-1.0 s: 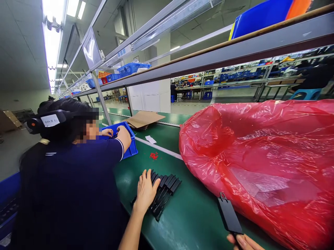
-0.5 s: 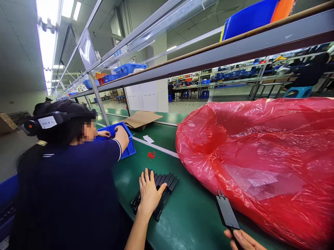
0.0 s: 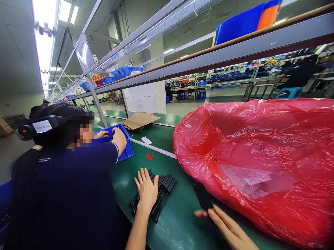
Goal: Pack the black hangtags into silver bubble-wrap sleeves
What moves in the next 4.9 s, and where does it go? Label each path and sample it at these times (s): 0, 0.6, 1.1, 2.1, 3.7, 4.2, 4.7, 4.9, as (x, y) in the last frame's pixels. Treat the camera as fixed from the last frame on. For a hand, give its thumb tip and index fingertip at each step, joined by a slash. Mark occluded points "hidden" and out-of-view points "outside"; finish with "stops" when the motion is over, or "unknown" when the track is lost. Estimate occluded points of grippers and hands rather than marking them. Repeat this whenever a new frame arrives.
black hangtag with cords: (203, 196) (162, 165) (173, 169) outside hidden hidden hidden hidden
black hangtag with cords: hidden hidden hidden hidden (193, 212) (193, 212) (199, 216) outside
bunch of black hangtags: (158, 192) (152, 197) (160, 201) (155, 200) stops
silver bubble-wrap sleeve: hidden hidden hidden (288, 187) (239, 247) outside outside outside
left hand: (156, 176)/(146, 169) (153, 177)/(146, 171) (163, 184)/(154, 176) (254, 176)/(254, 178) outside (194, 221)/(193, 214) (188, 221)/(187, 208) outside
right hand: (207, 211)/(200, 214) (164, 170)/(163, 177) (177, 176)/(175, 183) outside unknown

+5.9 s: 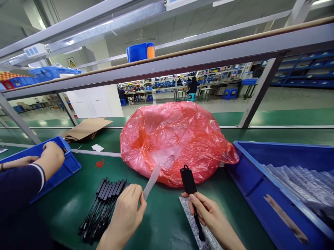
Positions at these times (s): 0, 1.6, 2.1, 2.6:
black hangtag with cords: (125, 192) (125, 192) (126, 188) (140, 200)
silver bubble-wrap sleeve: (152, 181) (169, 220) (171, 221) (175, 222)
left hand: (139, 195)/(142, 202) (155, 231)/(158, 231) (126, 196)/(126, 193) (140, 203)/(140, 199)
right hand: (189, 193)/(182, 198) (179, 240)/(177, 239) unknown

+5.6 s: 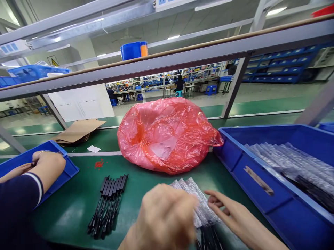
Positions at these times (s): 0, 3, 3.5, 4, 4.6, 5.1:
black hangtag with cords: (124, 182) (124, 182) (124, 180) (122, 179) (140, 181) (146, 176)
left hand: (181, 213)/(187, 204) (123, 189)/(124, 186) (123, 186)/(122, 185) (122, 183)/(122, 183) (127, 200)/(130, 204) (125, 216)/(133, 214)

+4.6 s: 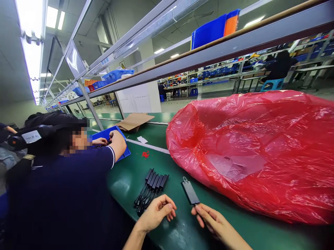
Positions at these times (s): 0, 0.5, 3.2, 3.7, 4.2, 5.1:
black hangtag with cords: (190, 192) (199, 190) hidden hidden (331, 194) (263, 204)
silver bubble-wrap sleeve: hidden hidden hidden hidden (237, 160) (208, 227)
left hand: (173, 204)/(175, 210) (170, 219)/(177, 222) unknown
right hand: (195, 204)/(191, 216) (203, 200)/(196, 209) unknown

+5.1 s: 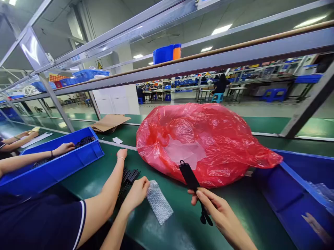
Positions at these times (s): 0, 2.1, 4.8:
silver bubble-wrap sleeve: (159, 201) (189, 205) (189, 205)
left hand: (148, 181)/(149, 185) (127, 180)/(130, 175) unknown
right hand: (196, 191)/(193, 204) (160, 205)/(158, 209) unknown

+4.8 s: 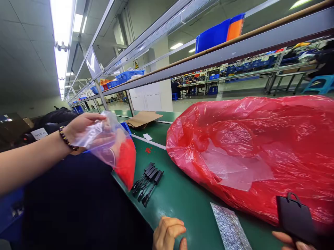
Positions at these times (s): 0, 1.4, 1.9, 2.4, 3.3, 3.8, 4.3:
black hangtag with cords: hidden hidden hidden (284, 215) (248, 217) (229, 218) (207, 244)
silver bubble-wrap sleeve: hidden hidden hidden (231, 168) (193, 188) (176, 204) (185, 203)

